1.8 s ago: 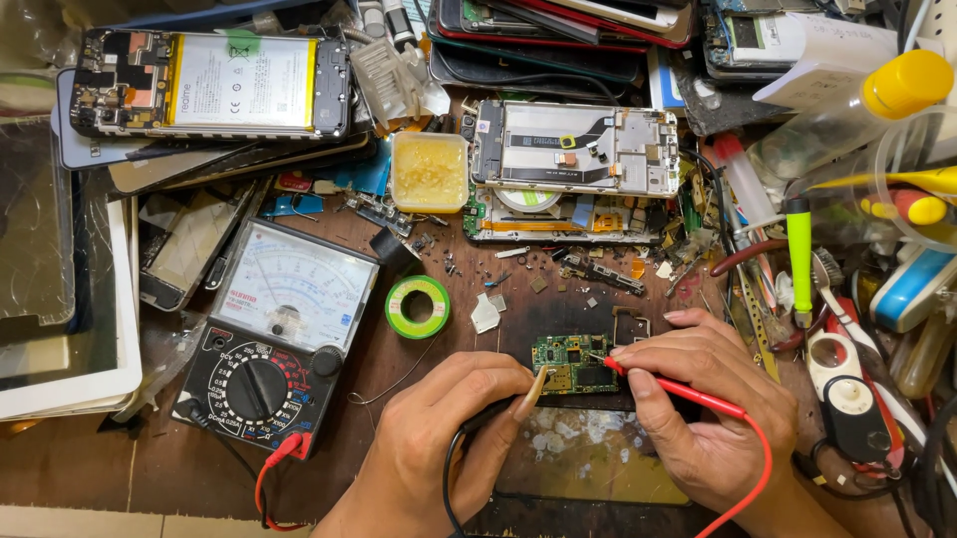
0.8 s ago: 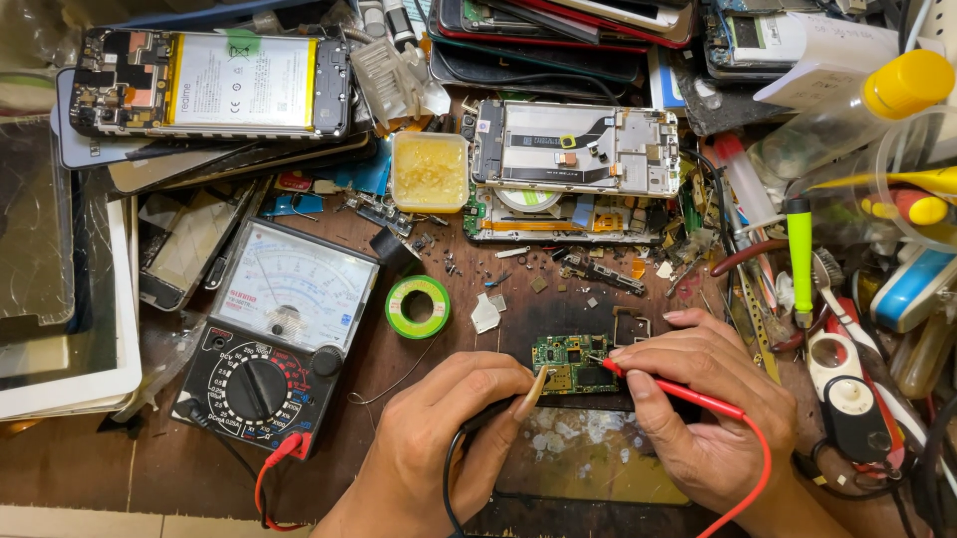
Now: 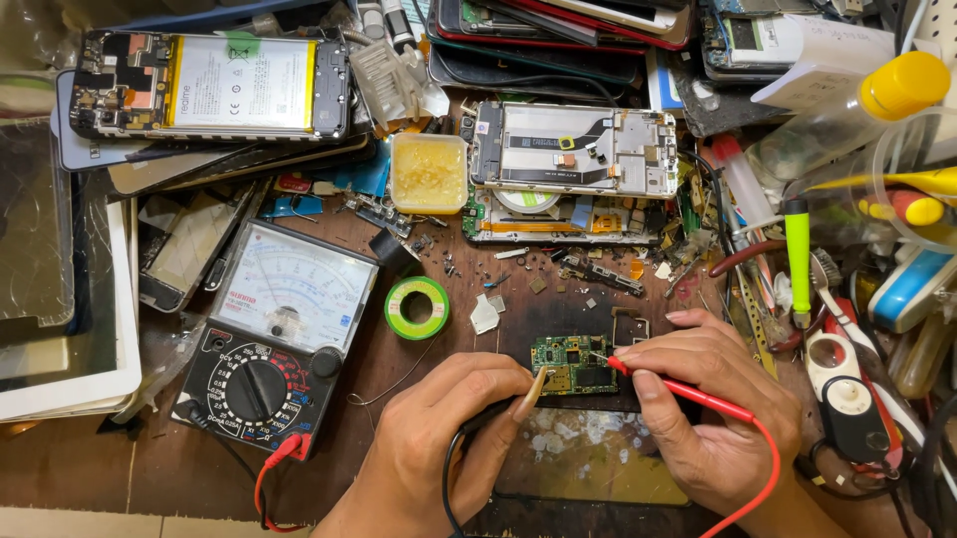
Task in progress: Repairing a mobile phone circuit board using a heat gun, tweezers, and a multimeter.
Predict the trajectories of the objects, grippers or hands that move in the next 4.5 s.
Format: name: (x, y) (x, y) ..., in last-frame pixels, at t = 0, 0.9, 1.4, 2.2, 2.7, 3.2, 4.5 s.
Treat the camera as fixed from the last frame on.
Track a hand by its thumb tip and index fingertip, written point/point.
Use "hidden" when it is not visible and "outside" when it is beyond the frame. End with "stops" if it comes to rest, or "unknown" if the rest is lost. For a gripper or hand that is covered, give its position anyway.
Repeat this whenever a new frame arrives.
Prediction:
small green circuit board: (573, 365) (586, 389) (595, 394) stops
red multimeter probe: (680, 389) (660, 376) (662, 375) (669, 381) stops
black multimeter probe with tan tip: (508, 403) (516, 436) (527, 441) stops
left hand: (525, 400)/(530, 390) (530, 429)/(542, 415) (536, 434)/(553, 419) (539, 433)/(548, 420) stops
right hand: (646, 368)/(628, 365) (615, 408)/(622, 344) (614, 401)/(618, 354) (616, 412)/(626, 361) (615, 414)/(622, 363) (615, 412)/(623, 360) (617, 408)/(630, 368)

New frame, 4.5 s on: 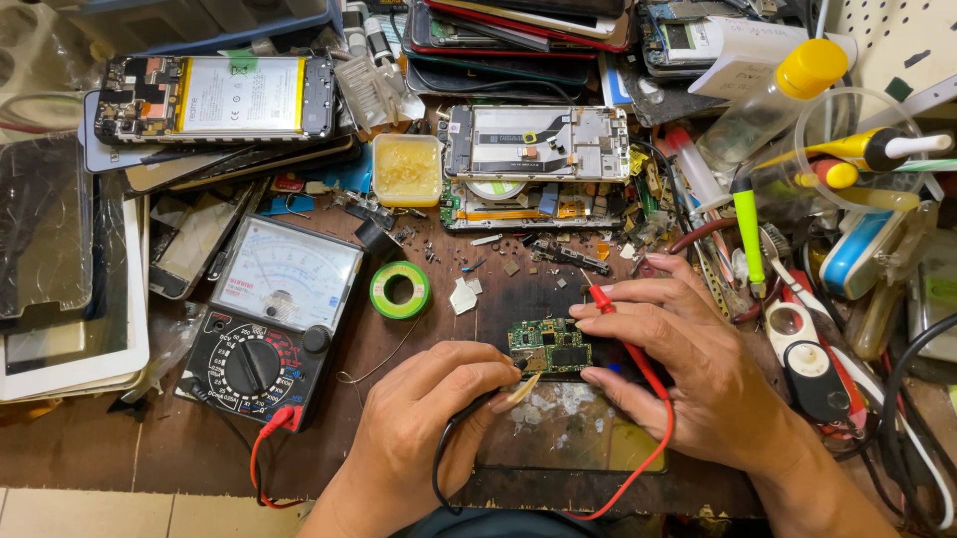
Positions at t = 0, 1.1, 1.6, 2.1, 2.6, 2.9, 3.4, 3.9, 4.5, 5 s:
red multimeter probe: (627, 339) (628, 345) (627, 342) (626, 343) (625, 342) (625, 341) (604, 330) (585, 339) (578, 345) (628, 361)
black multimeter probe with tan tip: (496, 395) (494, 396) (493, 397) (495, 395) (495, 394) (467, 382) (481, 383) (472, 382) (471, 390) (478, 379)
left hand: (503, 389)/(512, 378) (502, 388)/(511, 377) (501, 388)/(510, 376) (502, 388)/(510, 377) (501, 388)/(510, 377) (479, 375)/(493, 359) (490, 380)/(501, 368) (487, 378)/(493, 366) stops
right hand: (583, 371)/(589, 328) (587, 365)/(590, 336) (584, 369)/(589, 331) (587, 367)/(594, 336) (585, 365)/(590, 332) (594, 357)/(588, 331) (584, 340)/(568, 315) (511, 377)/(562, 314) (585, 392)/(542, 340) (561, 391)/(601, 340)

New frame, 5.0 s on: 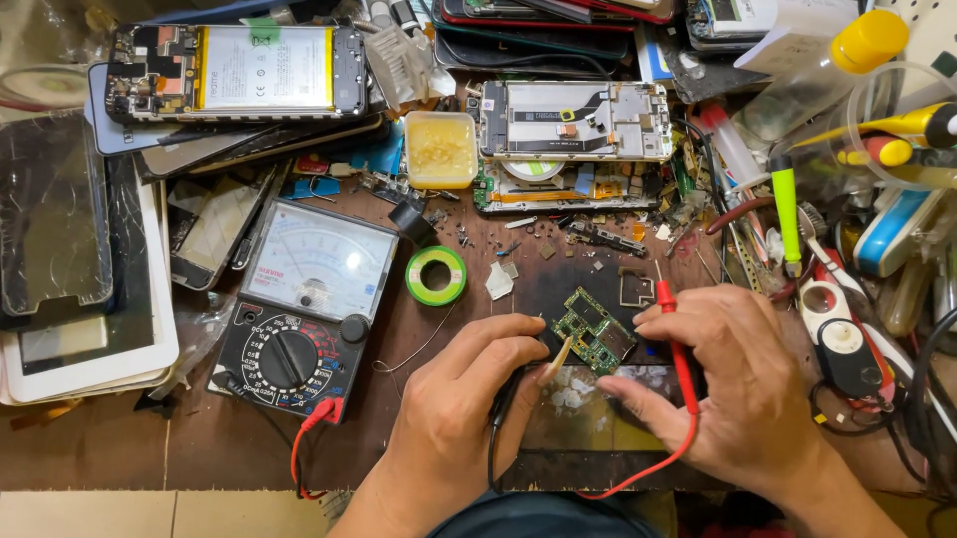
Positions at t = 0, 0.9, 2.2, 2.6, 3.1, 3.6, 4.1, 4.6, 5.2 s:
red multimeter probe: (676, 345) (681, 349) (694, 381) (690, 349) (685, 348) (683, 349) (683, 355) (685, 356) (688, 342)
black multimeter probe with tan tip: (529, 368) (540, 381) (526, 368) (548, 347) (549, 338) (548, 337) (547, 337) (547, 337) (540, 350)
left hand: (538, 366)/(542, 351) (551, 373)/(561, 351) (538, 362)/(549, 343) (560, 341)/(573, 325) (565, 332)/(573, 320) (561, 331)/(572, 321) (561, 332)/(569, 323) (561, 332)/(567, 325) (555, 343)/(565, 331)
right hand: (605, 376)/(649, 324) (635, 362)/(647, 334) (676, 393)/(647, 339) (661, 337)/(640, 320) (653, 333)/(631, 328) (653, 336)/(630, 328) (649, 346)/(629, 336) (650, 344)/(629, 334) (613, 369)/(642, 311)

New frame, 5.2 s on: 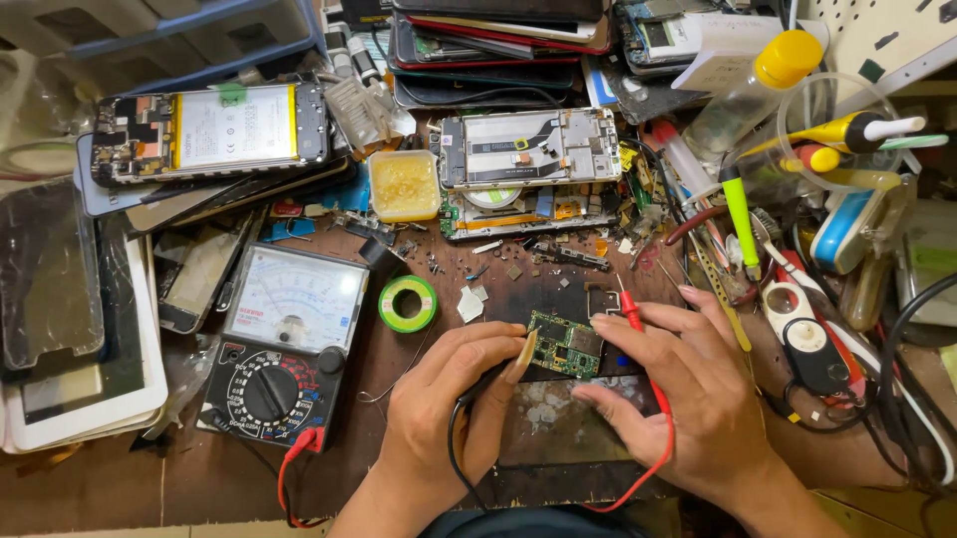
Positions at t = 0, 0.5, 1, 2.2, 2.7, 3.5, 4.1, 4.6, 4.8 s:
small green circuit board: (565, 345) (566, 350) (563, 345) (561, 345) (570, 373) (567, 373) (564, 373) (551, 381) (542, 359)
red multimeter probe: (646, 353) (639, 365) (654, 351) (661, 357) (653, 418) (563, 373) (596, 352) (563, 350) (566, 322)
black multimeter probe with tan tip: (499, 371) (499, 385) (501, 385) (501, 382) (502, 382) (446, 378) (455, 375) stops
left hand: (513, 363)/(522, 350) (517, 377)/(522, 368) (515, 378)/(520, 367) (514, 371)/(518, 362) (513, 372)/(514, 361) (463, 366)/(473, 355) (470, 364)/(480, 353) stops
right hand: (580, 382)/(600, 326) (579, 389)/(596, 352) (568, 392)/(608, 327) (576, 394)/(619, 331) (565, 421)/(619, 385) (555, 413)/(536, 391) (586, 405)/(564, 369) (539, 408)/(529, 356) (513, 390)/(544, 321)

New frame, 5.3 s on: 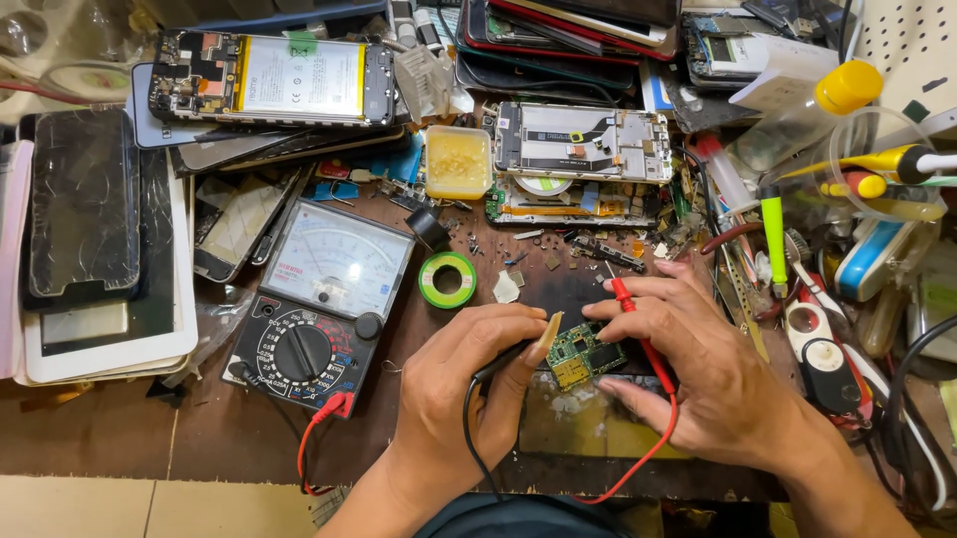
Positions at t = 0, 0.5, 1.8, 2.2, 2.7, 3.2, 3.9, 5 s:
small green circuit board: (583, 354) (596, 338) (591, 328) stops
red multimeter probe: (643, 336) (666, 329) (677, 346) (715, 363) (691, 357) stops
black multimeter probe with tan tip: (522, 350) (531, 344) (549, 347) (542, 345) (553, 353) stops
left hand: (537, 342)/(542, 333) (546, 337)/(549, 328) (564, 336)/(562, 333) (563, 337)/(562, 334) (566, 342)/(569, 340) stops
right hand: (602, 381)/(608, 342) (611, 366)/(632, 328) (628, 355)/(642, 343) (652, 372)/(662, 360) (651, 354)/(644, 344) (656, 337)/(639, 331) stops

